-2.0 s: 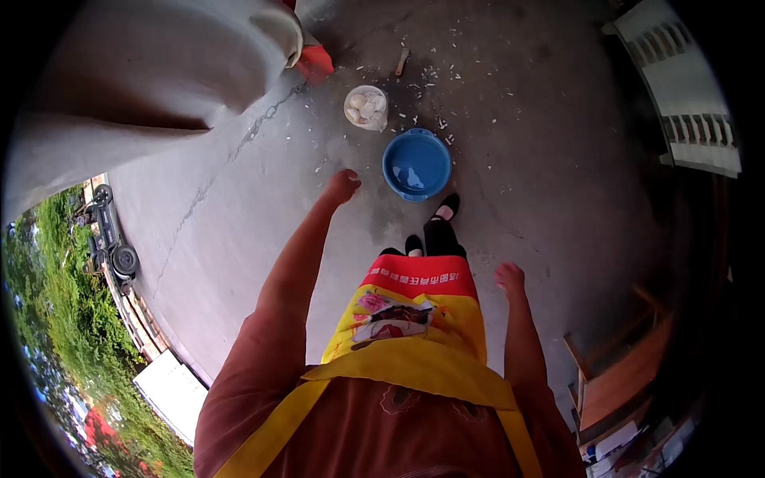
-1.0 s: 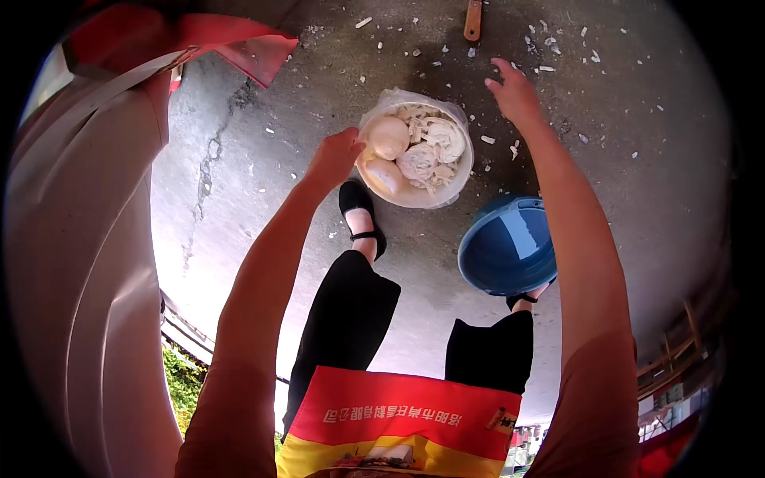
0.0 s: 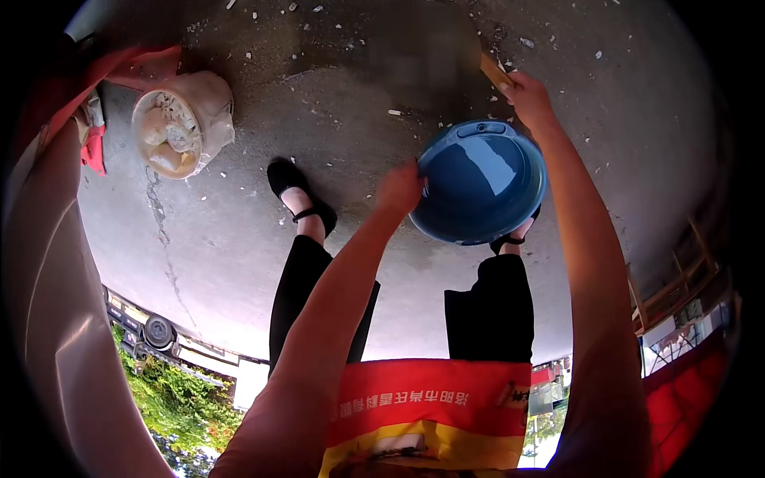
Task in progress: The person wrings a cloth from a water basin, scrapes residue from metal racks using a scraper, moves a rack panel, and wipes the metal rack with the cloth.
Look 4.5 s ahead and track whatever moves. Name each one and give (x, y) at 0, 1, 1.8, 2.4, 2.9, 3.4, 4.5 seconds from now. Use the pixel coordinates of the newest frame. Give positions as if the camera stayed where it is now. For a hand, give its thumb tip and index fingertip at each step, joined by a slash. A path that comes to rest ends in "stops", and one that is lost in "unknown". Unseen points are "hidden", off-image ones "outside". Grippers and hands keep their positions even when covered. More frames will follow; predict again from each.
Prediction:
blue plastic basin: (478, 183) (330, 135) (327, 148) stops
wooden-handled metal scraper: (491, 68) (505, 205) outside hidden hidden hidden (481, 427)
left hand: (422, 185)/(413, 173) (261, 111)/(242, 103) (583, 466)/(583, 451) unknown
right hand: (501, 91)/(504, 81) (509, 226)/(502, 225) outside unknown

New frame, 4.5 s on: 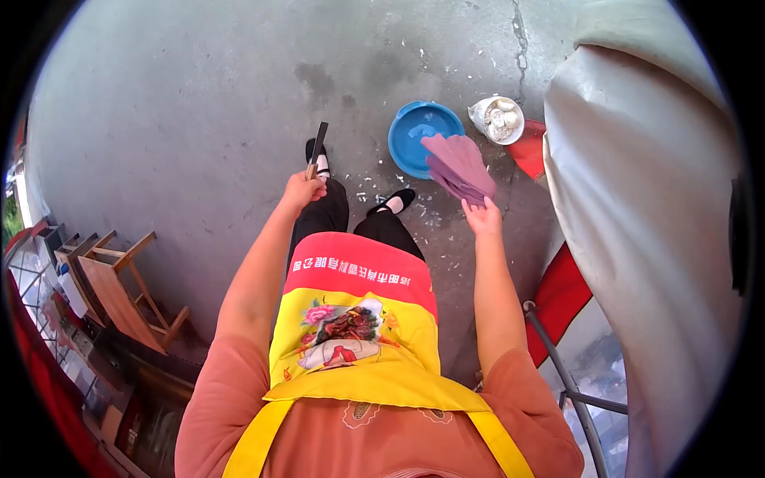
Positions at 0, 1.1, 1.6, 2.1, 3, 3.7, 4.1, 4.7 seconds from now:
blue plastic basin: (424, 140) (405, 120) (277, 12) hidden hidden hidden hidden hidden
wooden-handled metal scraper: (317, 151) (357, 89) (190, 30) hidden hidden hidden hidden hidden
mauve cloth: (459, 167) outside stops
left hand: (325, 179)/(322, 182) (367, 97)/(367, 99) (198, 31)/(208, 32) unknown
right hand: (487, 195)/(482, 189) (456, 142)/(447, 140) outside unknown

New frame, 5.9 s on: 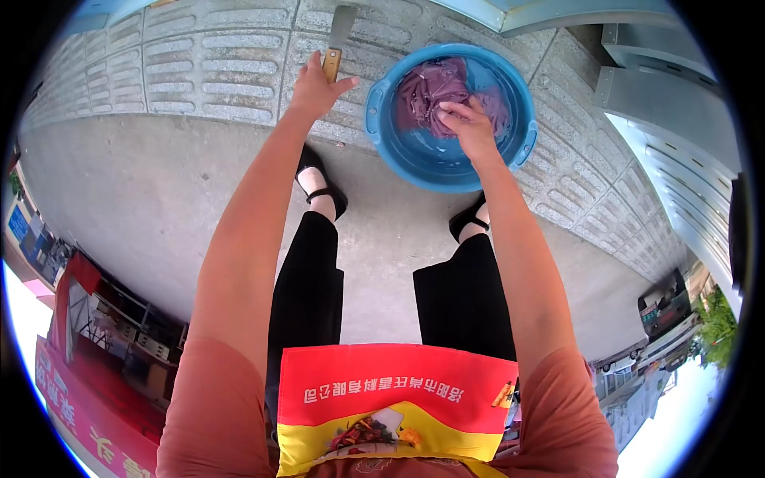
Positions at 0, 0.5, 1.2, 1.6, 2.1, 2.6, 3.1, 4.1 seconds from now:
mauve cloth: (445, 97) (464, 147) (509, 252) (492, 217) (489, 278) hidden hidden hidden
left hand: (344, 74)/(318, 58) (455, 120)/(489, 142) (508, 296)/(577, 273) (530, 276)/(525, 255) (544, 393)/(521, 334) unknown
right hand: (448, 113)/(451, 105) (474, 260)/(474, 251) (589, 199)/(549, 136) (513, 141)/(502, 139) (592, 308)/(575, 185) unknown

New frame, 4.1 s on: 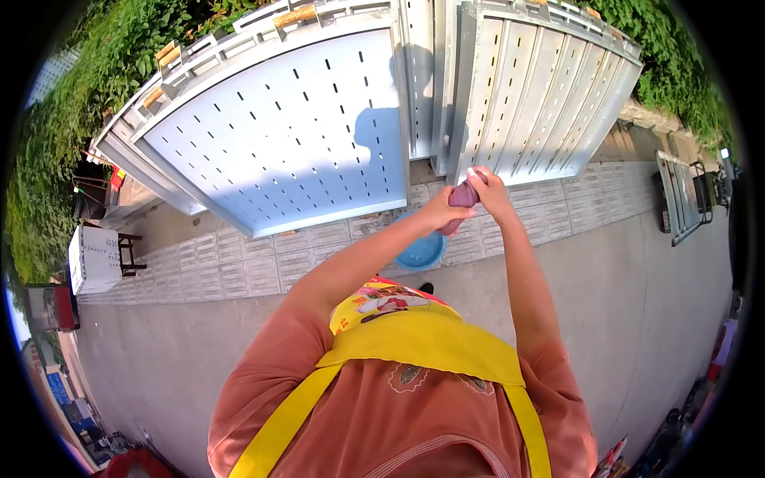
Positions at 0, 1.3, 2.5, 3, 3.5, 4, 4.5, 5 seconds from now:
wooden-handled metal scraper: (370, 237) (370, 237) (366, 239) (447, 229) (484, 132) (482, 114) (506, 129) (501, 124)
mauve cloth: (460, 201) (343, 33) hidden (343, 25) stops
left hand: (468, 209)/(459, 195) (339, 54)/(326, 32) (366, 273)/(365, 264) (381, 232)/(382, 222) (452, 93)/(446, 73) (484, 42)/(474, 32) stops
right hand: (469, 176)/(471, 179) (441, 247)/(442, 250) (367, 247)/(372, 245) (438, 238)/(440, 242) (481, 138)/(479, 141) (490, 122)/(486, 122) (506, 131)/(503, 135) (504, 123)/(498, 122)

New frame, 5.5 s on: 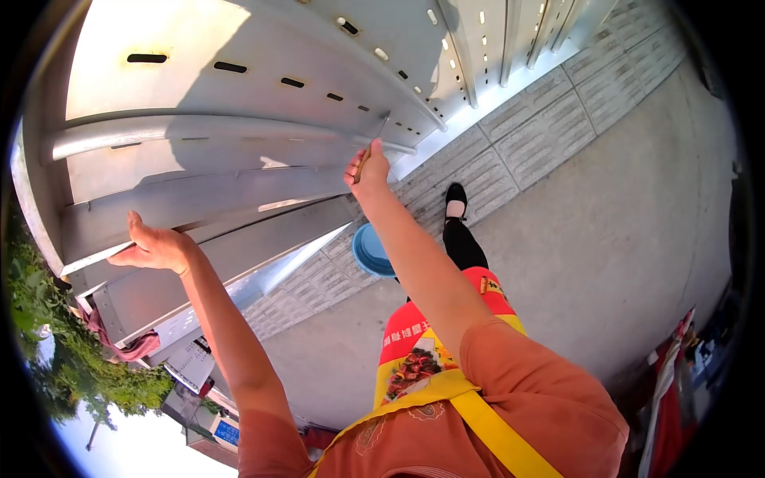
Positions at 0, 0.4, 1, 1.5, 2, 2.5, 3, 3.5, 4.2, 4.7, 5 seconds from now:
wooden-handled metal scraper: (372, 145) (375, 143) (419, 83) (411, 77) (408, 72) (337, 11) outside outside (380, 36) outside (347, 11)
left hand: (130, 214)/(117, 229) (132, 215)/(117, 231) (126, 214)/(117, 228) (131, 216)/(120, 230) (128, 216)/(120, 229) (130, 219)/(120, 241) (130, 218)/(120, 246) (122, 217)/(116, 231) unknown
right hand: (379, 135)/(360, 149) (391, 141)/(375, 152) (432, 102)/(431, 110) (429, 94)/(433, 106) (413, 80)/(420, 90) (376, 36)/(386, 49) outside/(421, 18) outside (378, 33)/(361, 70) outside/(340, 1) outside/(344, 18)

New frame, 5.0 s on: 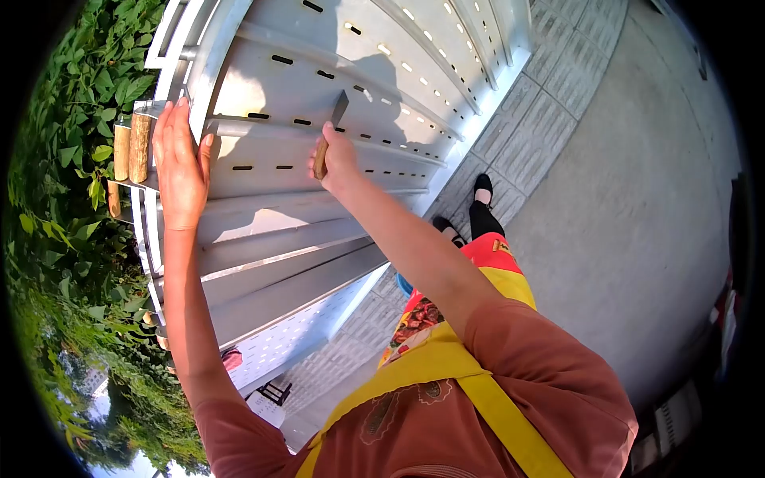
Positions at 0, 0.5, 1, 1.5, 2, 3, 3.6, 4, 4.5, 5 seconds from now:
wooden-handled metal scraper: (331, 129) (365, 124) (381, 123) (393, 127) (394, 132) (398, 129) (391, 155) (400, 152) (408, 158) (421, 167)
left hand: (205, 133)/(186, 99) (209, 132)/(190, 98) (209, 131)/(190, 96) (211, 129)/(193, 95) (212, 128)/(194, 96) (209, 130)/(188, 99) (210, 133)/(185, 104) (200, 136)/(175, 107) stops
right hand: (343, 117)/(331, 133) (366, 115)/(356, 133) (379, 117)/(369, 133) (392, 120)/(383, 136) (394, 127)/(385, 142) (400, 122)/(389, 136) (399, 141)/(387, 151) (404, 144)/(394, 152) (412, 149)/(404, 158) (428, 157)/(424, 158)

